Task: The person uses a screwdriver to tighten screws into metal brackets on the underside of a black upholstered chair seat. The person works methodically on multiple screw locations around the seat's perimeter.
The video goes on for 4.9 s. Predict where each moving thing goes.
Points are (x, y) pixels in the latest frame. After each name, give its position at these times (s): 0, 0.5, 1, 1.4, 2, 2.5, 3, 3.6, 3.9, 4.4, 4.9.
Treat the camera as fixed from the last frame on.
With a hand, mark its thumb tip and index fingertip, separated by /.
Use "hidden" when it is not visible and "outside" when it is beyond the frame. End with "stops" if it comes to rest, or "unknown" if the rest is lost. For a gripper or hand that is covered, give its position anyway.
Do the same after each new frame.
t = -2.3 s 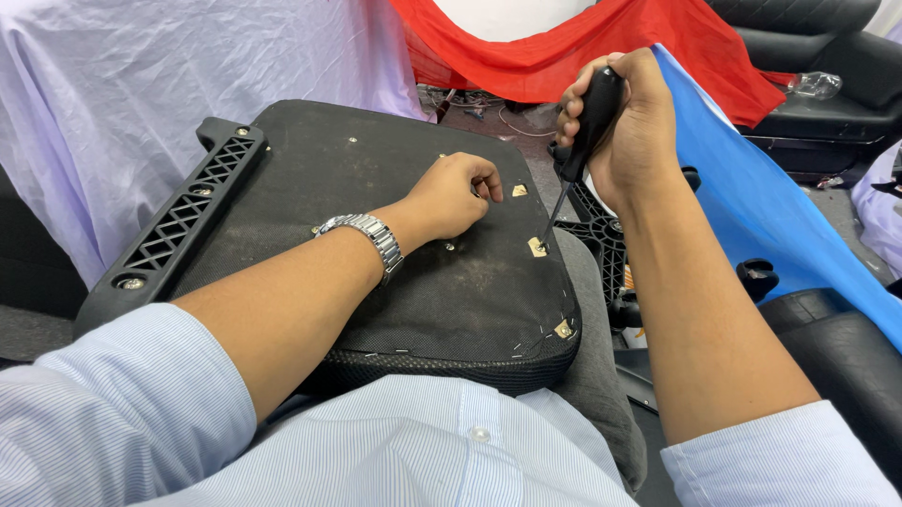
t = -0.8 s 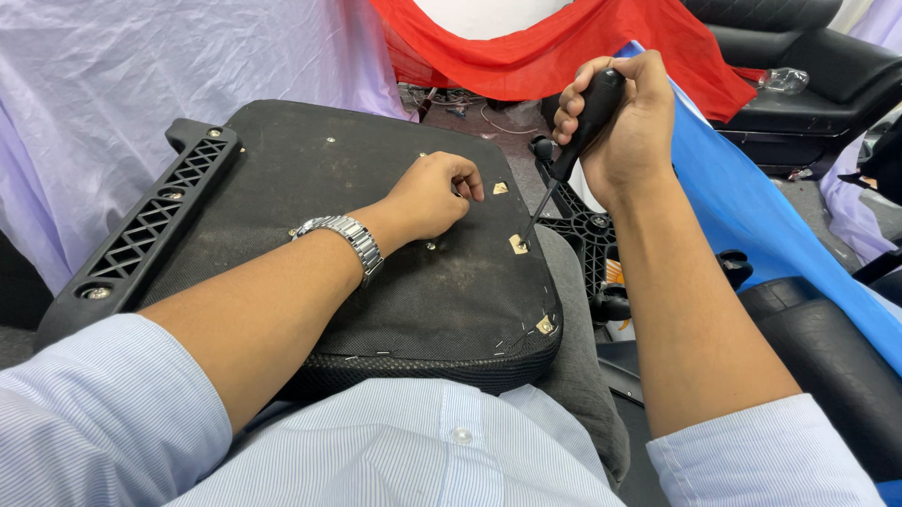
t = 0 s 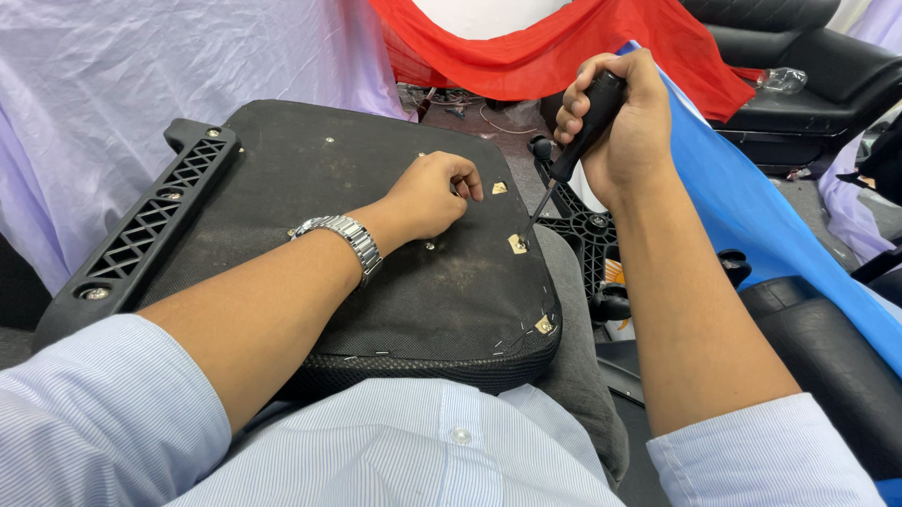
small dark screw: (455, 189) hidden hidden hidden (424, 106) (445, 168) hidden hidden hidden hidden hidden
left hand: (454, 201)/(473, 200) (449, 196)/(472, 200) (444, 200)/(474, 200) (400, 130)/(403, 50) (415, 148)/(424, 75) (443, 174)/(467, 148) (449, 183)/(474, 167) (455, 195)/(477, 198) (483, 219)/(487, 224) (503, 254)/(517, 246) (504, 256)/(516, 248)

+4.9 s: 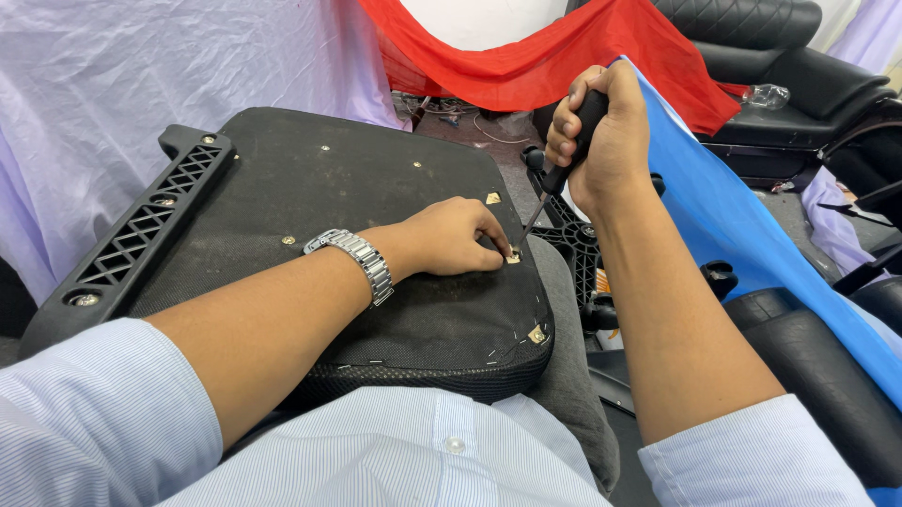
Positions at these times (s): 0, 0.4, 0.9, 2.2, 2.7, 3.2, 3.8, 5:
left hand: (494, 263)/(506, 254) (499, 267)/(503, 255) (486, 248)/(495, 237) (464, 218)/(487, 208) (465, 212)/(487, 204) (475, 229)/(486, 204) (463, 225)/(484, 208) (462, 215)/(482, 206)
right hand: (600, 74)/(584, 101) (599, 72)/(574, 103) (585, 69)/(572, 88) (586, 69)/(581, 87) (600, 64)/(558, 88) (587, 68)/(585, 79) (597, 71)/(568, 90) (581, 67)/(574, 84)

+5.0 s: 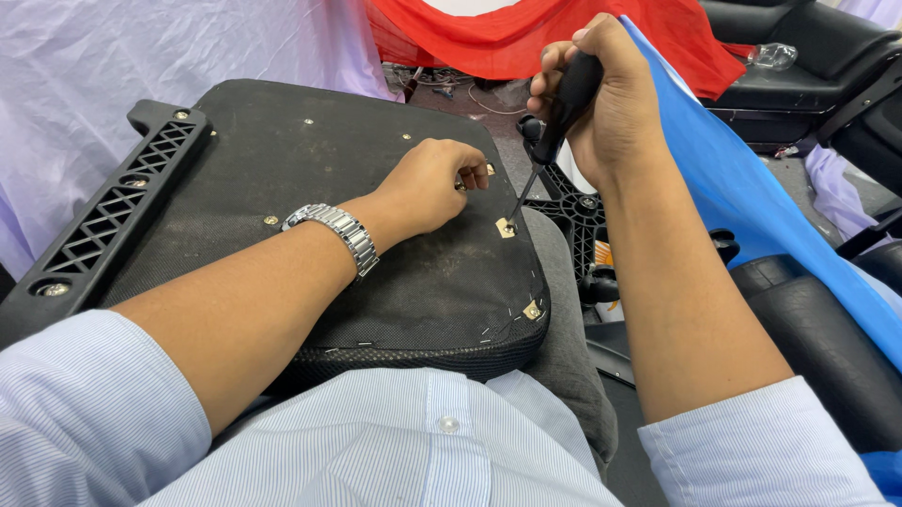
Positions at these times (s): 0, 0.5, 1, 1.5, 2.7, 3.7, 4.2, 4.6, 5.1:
right hand: (583, 28)/(576, 48) (600, 18)/(568, 52) (565, 33)/(562, 42) (588, 36)/(559, 55) (587, 33)/(577, 45) (588, 27)/(584, 51) (591, 35)/(588, 55) (609, 28)/(563, 47) (589, 36)/(578, 51)

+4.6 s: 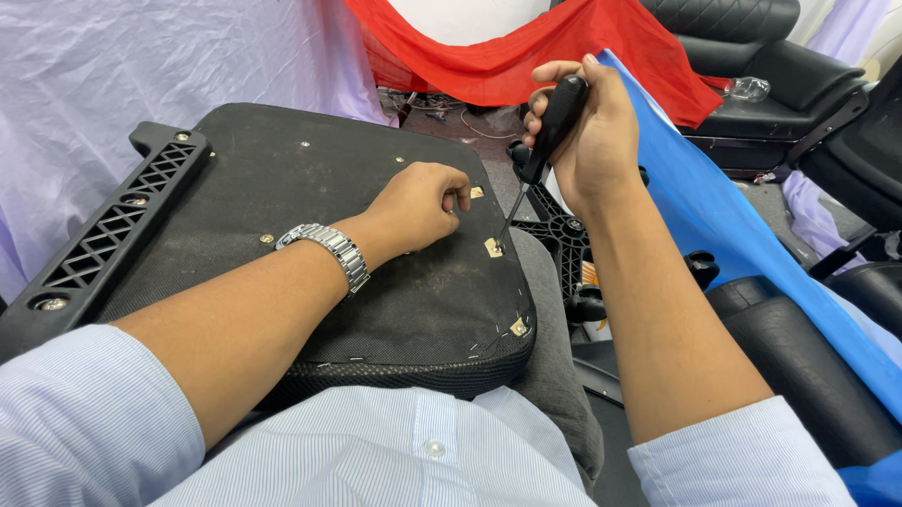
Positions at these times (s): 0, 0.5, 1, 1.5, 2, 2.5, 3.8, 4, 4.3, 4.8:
left hand: (447, 219)/(457, 209) (447, 223)/(456, 212) (447, 224)/(455, 214) (449, 225)/(456, 215) (448, 223)/(458, 215) (463, 234)/(487, 236) (469, 239)/(494, 251) (471, 240)/(493, 249) (468, 228)/(490, 232) (457, 224)/(477, 217)
right hand: (589, 61)/(547, 78) (570, 69)/(561, 81) (573, 74)/(552, 84) (594, 66)/(548, 81) (574, 69)/(558, 79) (582, 71)/(577, 90) (565, 66)/(551, 99) (563, 63)/(542, 99) (562, 66)/(541, 100) (584, 75)/(569, 100)

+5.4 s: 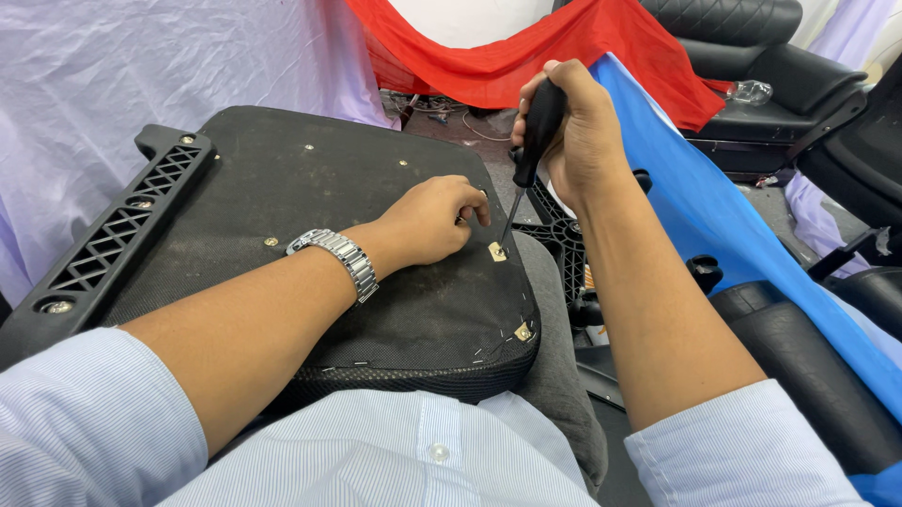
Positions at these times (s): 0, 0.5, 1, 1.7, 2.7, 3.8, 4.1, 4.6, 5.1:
left hand: (461, 227)/(478, 226) (455, 226)/(478, 219) (454, 223)/(477, 219) (452, 229)/(476, 225) (454, 235)/(476, 230) (459, 238)/(497, 250) stops
right hand: (554, 65)/(536, 92) (576, 58)/(538, 89) (545, 71)/(535, 73) (565, 66)/(544, 88) (551, 65)/(546, 86) (573, 64)/(561, 85) (569, 63)/(558, 85) (577, 67)/(565, 88) (559, 69)/(547, 88)

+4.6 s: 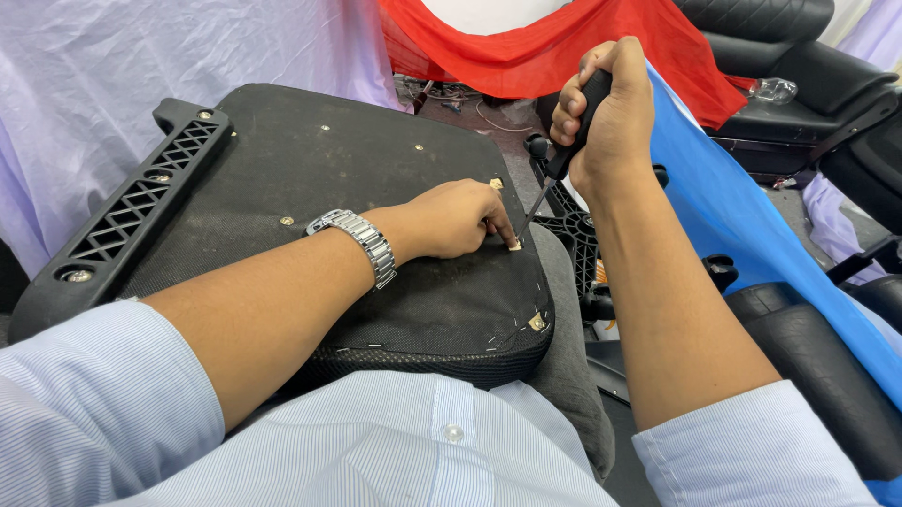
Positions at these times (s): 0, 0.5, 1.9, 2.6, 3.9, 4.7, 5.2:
left hand: (480, 227)/(515, 244) (478, 228)/(510, 242) (476, 224)/(504, 226) (479, 208)/(507, 202) (475, 222)/(482, 209) (451, 210)/(453, 209) (460, 205)/(459, 201)
right hand: (607, 52)/(592, 73) (588, 53)/(574, 73) (592, 54)/(570, 73) (622, 56)/(583, 72) (609, 58)/(575, 76) (608, 57)/(576, 77) (593, 56)/(581, 75)

